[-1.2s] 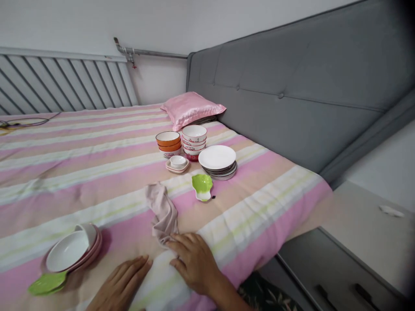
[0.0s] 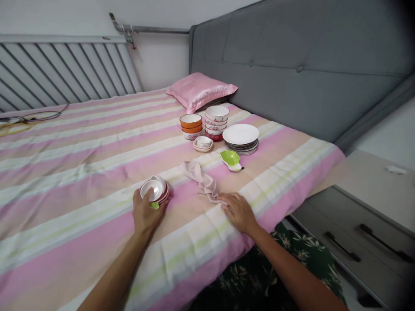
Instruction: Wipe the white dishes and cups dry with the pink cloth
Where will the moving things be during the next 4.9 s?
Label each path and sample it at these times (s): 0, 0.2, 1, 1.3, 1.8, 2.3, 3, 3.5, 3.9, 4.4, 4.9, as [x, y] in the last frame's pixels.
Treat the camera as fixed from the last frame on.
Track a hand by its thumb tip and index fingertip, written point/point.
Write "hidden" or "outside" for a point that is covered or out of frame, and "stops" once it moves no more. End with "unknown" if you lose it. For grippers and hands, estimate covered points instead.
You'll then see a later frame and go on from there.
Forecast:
small white dish: [159, 181] [169, 169] [180, 166] [181, 167] [182, 167] [183, 167] [192, 167] [219, 152] [216, 158] [215, 157] [201, 153]
pink cloth: [203, 180] [203, 180] [203, 180] [203, 180] [203, 180] [203, 180] [203, 180] [224, 175] [219, 179] [218, 174] [207, 154]
stack of pink radish-shaped dishes with white saucer: [154, 191] [163, 177] [170, 169] stops
left hand: [166, 199]/[155, 188] [172, 185]/[164, 174] [185, 174]/[183, 171] [182, 174]/[181, 172] [182, 175]/[181, 172] [183, 175]/[181, 173] [193, 175]/[192, 172] [219, 156]/[218, 157] [214, 159]/[214, 161] [213, 159]/[212, 162] [202, 157]/[204, 159]
right hand: [224, 205]/[216, 197] [224, 204]/[216, 195] [221, 199]/[217, 191] [221, 199]/[217, 190] [221, 197]/[217, 189] [221, 196]/[217, 189] [223, 196]/[219, 187] [248, 168]/[240, 170] [228, 183]/[230, 173] [244, 162]/[245, 166] [211, 138]/[212, 139]

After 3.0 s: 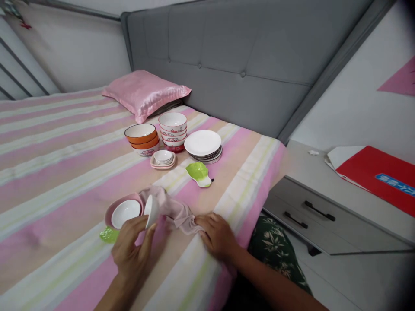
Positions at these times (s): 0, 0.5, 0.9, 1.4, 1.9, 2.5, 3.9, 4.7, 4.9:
small white dish: [151, 211] [185, 180] [182, 184] [181, 185] [163, 184] [160, 189] [161, 188] stops
pink cloth: [175, 211] [195, 203] [192, 210] [192, 206] [175, 183] [180, 195] [178, 196] [180, 183] [180, 183]
green and white leaf-shaped dish: [198, 174] [198, 174] [198, 174] [198, 174] [197, 173] [195, 172] [228, 155] [214, 158] [214, 158]
left hand: [154, 225]/[152, 223] [185, 186]/[184, 187] [180, 187]/[180, 189] [178, 189]/[179, 191] [164, 189]/[167, 190] [164, 189]/[166, 191] [165, 188]/[166, 191] [162, 188]/[163, 190] [165, 190]/[166, 192]
right hand: [200, 231]/[192, 221] [221, 190]/[212, 193] [202, 213]/[202, 198] [215, 184]/[216, 188] [171, 165]/[173, 166] [188, 177]/[195, 166] [223, 160]/[238, 154] [175, 161]/[178, 167] [181, 167]/[184, 175]

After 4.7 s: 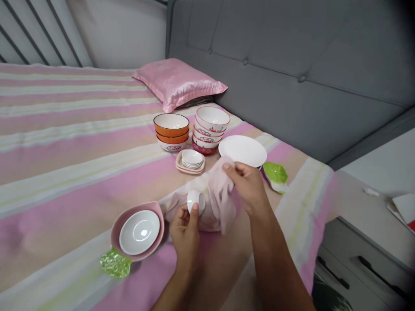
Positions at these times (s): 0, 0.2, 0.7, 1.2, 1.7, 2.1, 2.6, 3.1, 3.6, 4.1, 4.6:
small white dish: [195, 202] [202, 203] [202, 207] [204, 207] [208, 205] [209, 206] [206, 202] [198, 197] [206, 202] [209, 208] [213, 199]
pink cloth: [215, 197] [210, 194] [184, 208] [182, 208] [183, 208] [182, 208] [182, 209] [213, 218] [217, 222] [217, 225] [220, 219]
left hand: [199, 205]/[198, 206] [206, 211]/[205, 211] [207, 207]/[207, 209] [210, 208]/[208, 211] [212, 209]/[212, 212] [209, 207]/[210, 209] [196, 203]/[197, 193] [189, 200]/[188, 188] [198, 199]/[199, 191] [209, 204]/[210, 198] [218, 211]/[213, 202]
right hand: [224, 169]/[224, 179] [224, 177]/[223, 188] [209, 197]/[198, 198] [205, 195]/[200, 191] [212, 193]/[203, 191] [210, 194]/[205, 193] [216, 189]/[208, 186] [213, 198]/[212, 192] [217, 196]/[217, 191] [216, 200]/[217, 196] [225, 191]/[223, 188]

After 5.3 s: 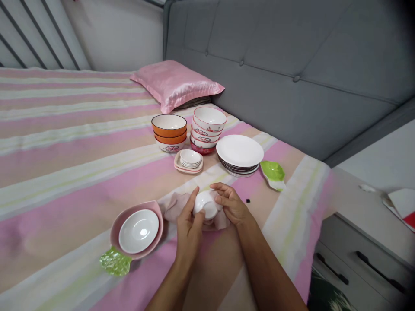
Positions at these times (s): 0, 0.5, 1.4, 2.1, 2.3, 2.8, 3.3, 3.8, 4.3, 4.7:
left hand: [203, 208]/[197, 189] [209, 207]/[197, 190] [210, 209]/[200, 185] [205, 212]/[200, 189] [210, 207]/[207, 196] [209, 208]/[202, 189] [208, 207]/[205, 193] [209, 206]/[206, 192] [208, 206]/[204, 191] [206, 207]/[198, 187]
right hand: [215, 199]/[211, 187] [220, 194]/[218, 183] [218, 198]/[218, 189] [216, 199]/[218, 190] [220, 194]/[221, 186] [218, 196]/[220, 188] [213, 195]/[218, 187] [212, 194]/[215, 190] [213, 189]/[213, 187] [213, 192]/[211, 191]

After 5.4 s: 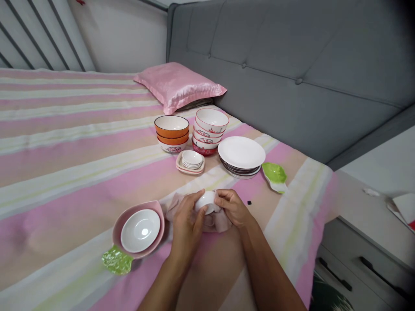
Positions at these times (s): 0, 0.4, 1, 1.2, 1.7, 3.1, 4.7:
small white dish: [207, 202] [207, 203] [209, 198] [208, 199] [208, 201] [206, 202] [201, 194]
left hand: [205, 206]/[204, 192] [207, 207]/[204, 192] [206, 206]/[201, 188] [205, 205]/[201, 188] [204, 207]/[202, 189] [204, 206]/[200, 194] [199, 198]/[193, 195]
right hand: [214, 200]/[210, 200] [215, 199]/[213, 197] [217, 196]/[214, 195] [215, 198]/[212, 195] [213, 198]/[210, 188] [216, 197]/[214, 199] [212, 196]/[209, 200]

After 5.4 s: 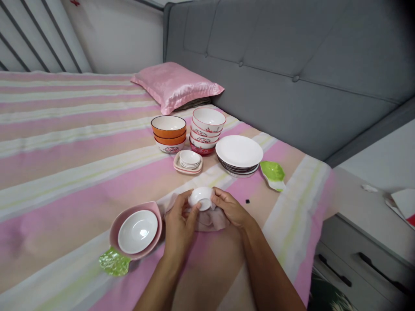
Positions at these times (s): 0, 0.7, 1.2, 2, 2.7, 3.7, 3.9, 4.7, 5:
small white dish: [202, 199] [203, 204] [205, 198] [201, 197] [197, 193] [191, 194] [190, 194] [200, 201] [201, 202]
pink cloth: [209, 219] [209, 220] [212, 218] [209, 219] [212, 209] [204, 212] [205, 213] [210, 211] [193, 194]
left hand: [200, 203]/[195, 192] [199, 209]/[202, 194] [205, 206]/[201, 196] [201, 204]/[198, 197] [196, 203]/[191, 195] [191, 201]/[186, 196] [191, 201]/[185, 196] [203, 208]/[201, 201] [202, 210]/[203, 203]
right hand: [211, 196]/[211, 202] [207, 203]/[208, 205] [215, 193]/[214, 195] [214, 203]/[218, 192] [226, 181]/[224, 181] [208, 197]/[209, 195] [208, 197]/[210, 197] [210, 196]/[211, 196] [201, 199]/[197, 189]

